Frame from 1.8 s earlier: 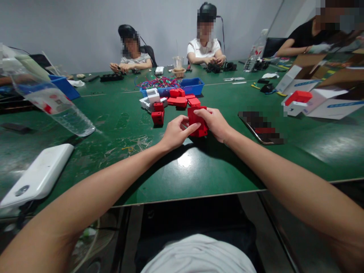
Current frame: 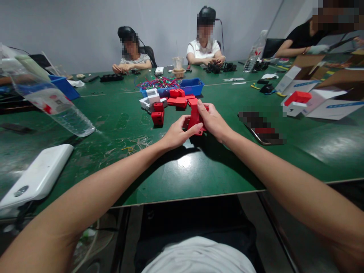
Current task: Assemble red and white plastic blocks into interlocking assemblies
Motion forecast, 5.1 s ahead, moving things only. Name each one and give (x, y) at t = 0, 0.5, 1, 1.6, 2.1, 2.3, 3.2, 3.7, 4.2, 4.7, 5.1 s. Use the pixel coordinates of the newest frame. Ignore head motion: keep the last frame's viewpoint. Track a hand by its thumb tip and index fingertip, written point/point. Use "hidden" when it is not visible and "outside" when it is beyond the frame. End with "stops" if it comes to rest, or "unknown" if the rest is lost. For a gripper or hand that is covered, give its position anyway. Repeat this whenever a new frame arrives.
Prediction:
right hand: (197, 101)/(195, 108) (190, 109)/(190, 110) (189, 110)/(189, 113) (189, 110)/(189, 112) (188, 110)/(188, 112) (188, 110)/(188, 112) (194, 105)/(191, 111) (191, 106)/(192, 113) (190, 105)/(191, 111) (194, 102)/(194, 112) (192, 106)/(191, 111)

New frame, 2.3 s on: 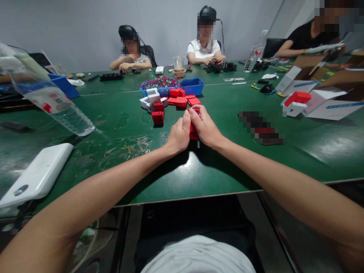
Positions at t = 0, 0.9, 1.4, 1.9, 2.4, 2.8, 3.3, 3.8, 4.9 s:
left hand: (189, 110)/(196, 120) (194, 114)/(192, 124) (202, 125)/(193, 126) stops
right hand: (189, 110)/(188, 111) (195, 105)/(191, 110) (191, 106)/(193, 113) (191, 104)/(191, 110) (195, 102)/(195, 111) (193, 106)/(192, 111) (191, 109)/(191, 109) (192, 107)/(187, 111) (188, 114)/(180, 113)

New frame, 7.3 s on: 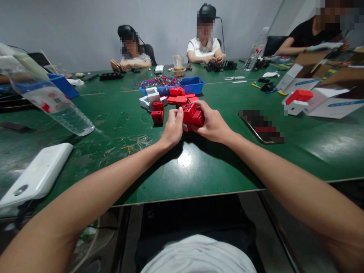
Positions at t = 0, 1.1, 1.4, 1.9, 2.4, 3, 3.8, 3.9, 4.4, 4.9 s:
red plastic block assembly: (193, 117) (196, 122) (196, 125) (198, 123) (197, 124) (190, 134) (191, 132) (191, 129) (194, 128) (199, 123)
left hand: (181, 107)/(182, 115) (197, 118)/(192, 112) (205, 130)/(196, 118) (205, 133)/(203, 116) (203, 128)/(198, 113) (177, 114)/(186, 124) (180, 109)/(185, 121) (179, 108)/(185, 120) (186, 109)/(194, 116) (210, 132)/(193, 106)
right hand: (192, 128)/(189, 107) (186, 120)/(191, 114) (185, 114)/(192, 121) (191, 114)/(194, 122) (191, 116)/(193, 122) (182, 128)/(184, 133) (183, 126)/(182, 130) (182, 125)/(182, 128) (190, 110)/(191, 120) (200, 97)/(188, 115)

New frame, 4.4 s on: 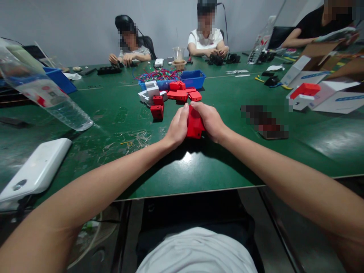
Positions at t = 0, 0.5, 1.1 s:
red plastic block assembly: (195, 122) (200, 117) (190, 111)
left hand: (187, 102)/(195, 110) (212, 126)/(194, 100) (204, 127)/(182, 104)
right hand: (191, 103)/(192, 114) (202, 89)/(189, 108) (187, 115)/(187, 103)

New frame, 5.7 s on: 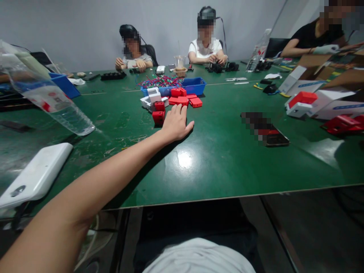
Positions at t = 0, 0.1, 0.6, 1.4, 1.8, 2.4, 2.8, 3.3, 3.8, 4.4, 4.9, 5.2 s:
white U-shaped plastic block: (154, 95) (154, 95) (154, 95) (153, 94) (151, 96) (163, 93) (174, 105) (184, 115) (192, 120) (191, 124) (186, 122) (185, 119)
left hand: (194, 122)/(187, 107) (191, 116)/(186, 98) (187, 114)/(180, 101) (158, 103)/(157, 96) (158, 105)/(154, 99) (171, 108)/(168, 101) (176, 119)/(177, 114) (180, 125)/(183, 123) (192, 138)/(189, 120) (191, 142)/(188, 110) (189, 139)/(186, 112) (188, 136)/(182, 108)

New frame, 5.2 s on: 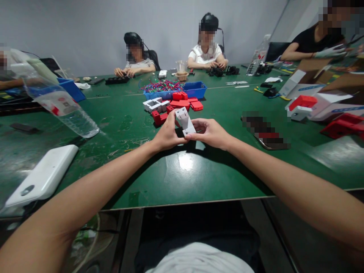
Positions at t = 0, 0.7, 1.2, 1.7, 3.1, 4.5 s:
white U-shaped plastic block: (185, 123) (188, 119) (195, 121) (194, 124) (194, 129) (192, 120)
left hand: (189, 139)/(183, 112) (191, 133)/(181, 110) (175, 122)/(174, 116) (173, 126)/(173, 121) (175, 127)/(180, 122) (189, 129)/(181, 111)
right hand: (186, 139)/(184, 128) (194, 120)/(195, 114) (203, 112)/(202, 113) (203, 115)/(200, 115) (202, 118)/(199, 119) (194, 129)/(198, 117)

